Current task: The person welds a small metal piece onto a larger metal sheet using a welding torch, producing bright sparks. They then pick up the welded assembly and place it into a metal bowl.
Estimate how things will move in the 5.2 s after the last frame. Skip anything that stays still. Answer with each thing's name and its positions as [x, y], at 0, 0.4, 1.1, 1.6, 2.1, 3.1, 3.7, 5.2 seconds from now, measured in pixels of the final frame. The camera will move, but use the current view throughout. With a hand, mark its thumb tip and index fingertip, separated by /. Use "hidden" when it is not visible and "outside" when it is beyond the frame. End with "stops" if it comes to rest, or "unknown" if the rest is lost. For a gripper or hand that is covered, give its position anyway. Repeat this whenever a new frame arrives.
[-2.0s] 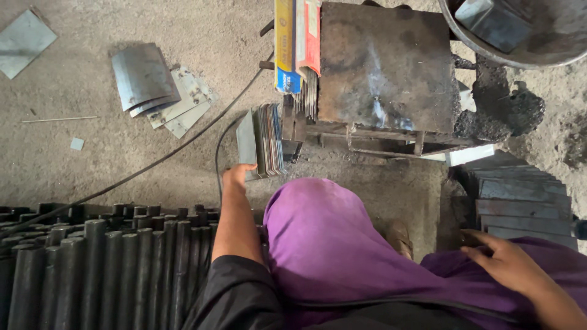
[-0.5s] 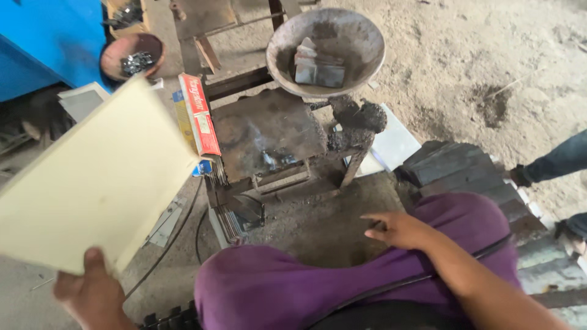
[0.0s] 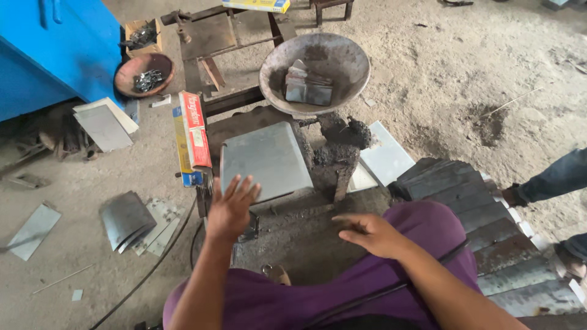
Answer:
small dark rectangular metal strip: hidden hidden [320, 96] [321, 98] [319, 105] [272, 205] stops
black welding electrode holder with rod: hidden hidden hidden hidden hidden [489, 231] hidden [331, 192]
left hand: [242, 201]/[257, 184] [249, 208]/[256, 187] [264, 211]/[255, 187] [262, 206]/[257, 189] [257, 198]/[254, 189] [271, 222]/[267, 214] [277, 219]/[273, 208] [275, 221]/[268, 210]
right hand: [344, 235]/[335, 219] [350, 164]/[345, 157] [332, 106]/[338, 92] [335, 102]/[333, 89] [344, 104]/[335, 103] [475, 234]/[480, 226] [490, 259]/[472, 261] [337, 199]/[325, 194]

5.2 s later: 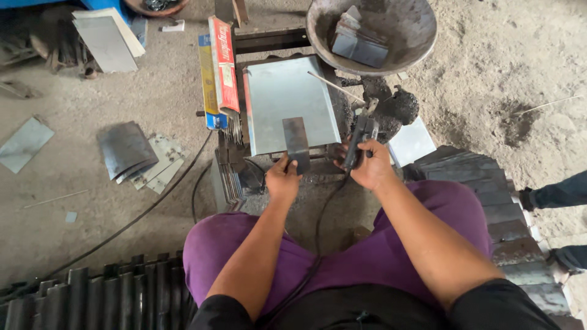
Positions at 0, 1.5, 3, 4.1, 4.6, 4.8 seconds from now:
black welding electrode holder with rod: [358, 138] [355, 132] [368, 146] [364, 149] [361, 150] [357, 152]
right hand: [363, 144]/[351, 140] [346, 141]/[348, 135] [346, 171]/[369, 141] [342, 174]/[366, 140] [338, 176]/[359, 143] [333, 177]/[356, 143]

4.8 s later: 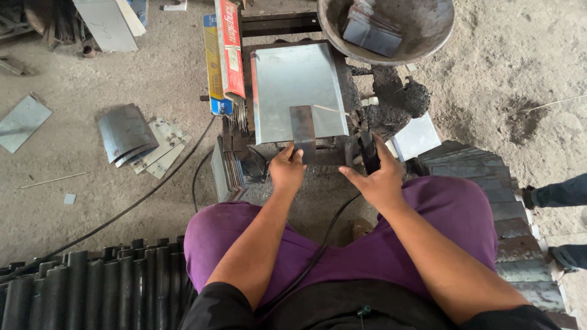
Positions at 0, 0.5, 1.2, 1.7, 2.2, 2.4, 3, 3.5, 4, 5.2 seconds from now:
black welding electrode holder with rod: [367, 143] [365, 141] [365, 141] [365, 140] [366, 136] [367, 135] [371, 131] [372, 131] [375, 129] [391, 134]
left hand: [301, 151]/[295, 138] [300, 150]/[291, 145] [300, 150]/[289, 154] [299, 148]/[287, 151] [299, 148]/[287, 152] [299, 148]/[287, 152] [299, 147]/[287, 152] [301, 146]/[289, 151] [300, 146]/[288, 152] [300, 151]/[284, 144]
right hand: [341, 168]/[366, 134] [339, 167]/[364, 132] [339, 166]/[363, 132] [340, 164]/[367, 128] [341, 163]/[365, 131] [342, 161]/[366, 130] [350, 156]/[363, 141] [350, 158]/[364, 138] [354, 152]/[371, 129] [390, 141]/[385, 139]

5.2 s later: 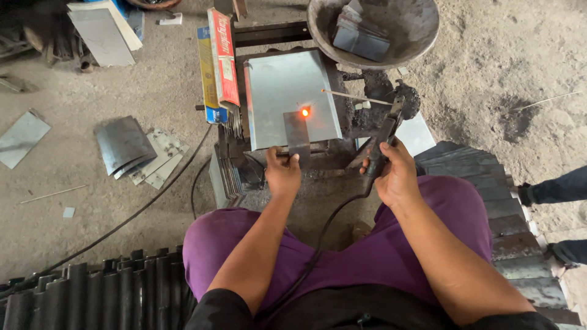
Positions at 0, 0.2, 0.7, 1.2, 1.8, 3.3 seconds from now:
small dark rectangular metal strip: [297, 138] [297, 138] [297, 140] [304, 135] [312, 135] [313, 132]
black welding electrode holder with rod: [385, 138] [381, 140] [378, 141] [342, 167] [278, 193] [269, 187]
left hand: [295, 156]/[280, 149] [296, 156]/[279, 149] [297, 157]/[281, 152] [308, 170]/[300, 172] [311, 179]/[312, 163] [306, 167]/[303, 154]
right hand: [384, 144]/[380, 142] [382, 144]/[377, 141] [375, 147]/[374, 144] [340, 184]/[348, 151] [295, 214]/[284, 190] [282, 209]/[273, 184]

